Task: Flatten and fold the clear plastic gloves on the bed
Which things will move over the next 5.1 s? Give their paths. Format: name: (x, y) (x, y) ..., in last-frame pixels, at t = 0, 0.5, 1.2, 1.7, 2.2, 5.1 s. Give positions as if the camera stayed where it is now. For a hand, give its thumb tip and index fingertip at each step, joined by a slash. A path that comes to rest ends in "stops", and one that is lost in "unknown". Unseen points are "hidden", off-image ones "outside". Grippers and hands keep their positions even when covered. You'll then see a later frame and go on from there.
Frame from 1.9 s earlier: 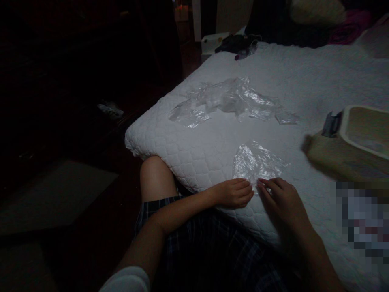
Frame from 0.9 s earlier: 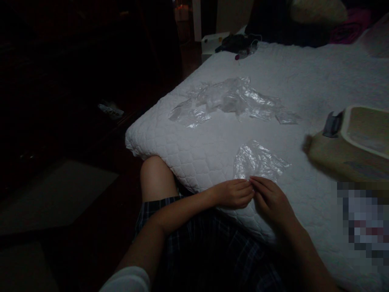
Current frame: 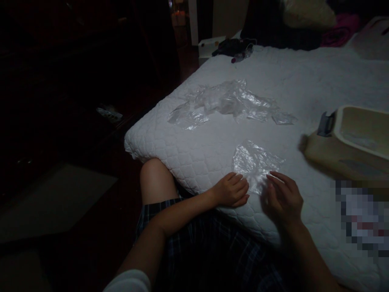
clear plastic glove: (257, 165) (255, 164) (255, 166) (255, 167) (250, 167) (250, 170)
left hand: (247, 197)/(248, 186) (246, 198)/(250, 187) (244, 189)/(247, 182) (234, 144)/(235, 145) (233, 147)/(235, 147) (232, 154)/(236, 150)
right hand: (268, 186)/(265, 175) (258, 188)/(254, 179) (271, 184)/(269, 175) (280, 172)/(278, 171) (271, 165)/(272, 163) (270, 167)/(270, 164)

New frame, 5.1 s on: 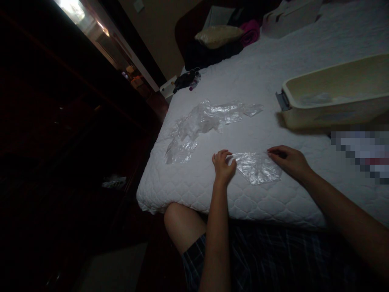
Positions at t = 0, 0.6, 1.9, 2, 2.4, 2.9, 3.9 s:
clear plastic glove: (255, 166) (257, 166) (257, 168) (258, 169) (259, 173) (257, 177) (262, 177)
left hand: (233, 161)/(233, 156) (221, 157)/(225, 159) (241, 167)/(235, 165) (240, 168)/(235, 166) (240, 170)/(236, 170) (237, 175)/(241, 173) (239, 179)/(244, 177)
right hand: (269, 154)/(268, 152) (274, 152)/(272, 150) (275, 163)/(276, 161) (275, 164)/(276, 162) (277, 166)/(278, 164) (271, 169)/(265, 158) (275, 189)/(263, 187)

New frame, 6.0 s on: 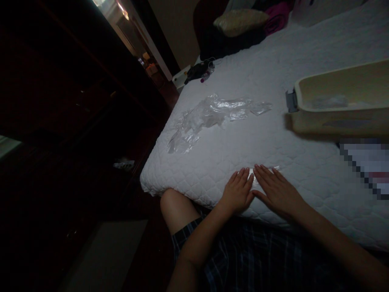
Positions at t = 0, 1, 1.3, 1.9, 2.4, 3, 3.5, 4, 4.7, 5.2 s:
left hand: (255, 193)/(253, 175) (252, 194)/(248, 175) (251, 196)/(249, 181) (244, 185)/(248, 178) (246, 184)/(250, 178) (246, 181)/(249, 176) (248, 177)/(249, 175) (249, 174)/(249, 178) (251, 175)/(250, 181) (254, 174)/(251, 178)
right hand: (253, 191)/(252, 170) (263, 185)/(255, 179) (268, 181)/(259, 173) (268, 184)/(256, 180) (267, 183)/(255, 177) (267, 185)/(255, 175) (265, 180)/(260, 176) (264, 176)/(263, 176) (265, 172)/(270, 170) (267, 173)/(270, 171)

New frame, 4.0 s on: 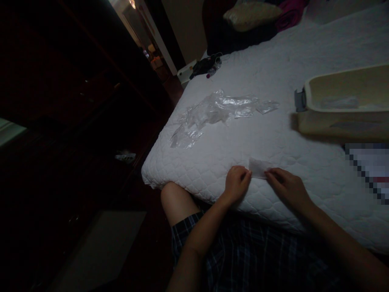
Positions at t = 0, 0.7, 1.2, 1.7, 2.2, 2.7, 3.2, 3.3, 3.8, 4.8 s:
left hand: (251, 172)/(250, 176) (252, 172)/(251, 178) (256, 172)/(253, 176) (257, 173)/(253, 175) (254, 172)/(252, 175) (258, 177)/(265, 165) (254, 178)/(256, 165) (253, 178)/(255, 165) (252, 178)/(259, 167) (254, 172)/(251, 171)
right hand: (266, 174)/(265, 174) (267, 171)/(272, 169) (269, 171)/(272, 170) (272, 175)/(272, 167) (264, 179)/(258, 168) (260, 186)/(257, 168) (260, 186)/(258, 166) (260, 186)/(258, 166) (261, 186)/(258, 166) (272, 170)/(270, 166)

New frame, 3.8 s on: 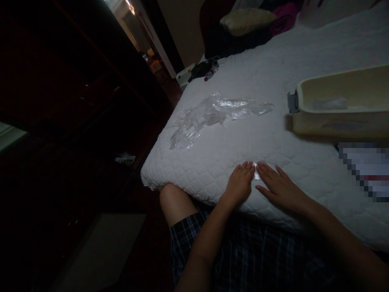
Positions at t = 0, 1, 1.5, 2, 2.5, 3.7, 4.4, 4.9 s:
clear plastic glove: (257, 171) (258, 170) (258, 171) (280, 168) outside (355, 121) (365, 110) (365, 110)
left hand: (249, 178)/(255, 167) (250, 172)/(247, 171) (251, 173)/(246, 172) (265, 171)/(267, 171) (289, 151)/(294, 141) (288, 152)/(292, 143) (290, 152)/(292, 143) (248, 172)/(247, 160)
right hand: (258, 186)/(254, 166) (267, 169)/(265, 166) (264, 169)/(265, 171) (288, 164)/(288, 167) outside (358, 121)/(355, 123) (319, 110)/(314, 114) (253, 155)/(246, 152)

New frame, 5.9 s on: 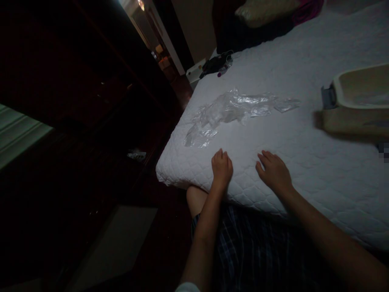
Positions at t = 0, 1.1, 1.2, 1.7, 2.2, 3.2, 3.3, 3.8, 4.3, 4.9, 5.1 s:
clear plastic glove: (204, 133) (238, 152) (242, 153) (252, 157) (254, 163) (262, 163) (264, 162) (259, 155) (266, 160) (269, 157) (268, 156)
left hand: (227, 158)/(227, 153) (226, 149)/(228, 150) (229, 146)/(230, 150) (242, 148)/(240, 154) (238, 146)/(239, 157) (241, 158)/(238, 147) (248, 163)/(248, 152) stops
right hand: (257, 163)/(256, 155) (260, 161)/(258, 155) (260, 161)/(259, 154) (260, 166)/(263, 155) (272, 157)/(269, 155) (278, 148)/(283, 145) (279, 146)/(285, 142) (265, 173)/(264, 160) (283, 162)/(290, 148) (265, 176)/(262, 169) (267, 173)/(263, 168)

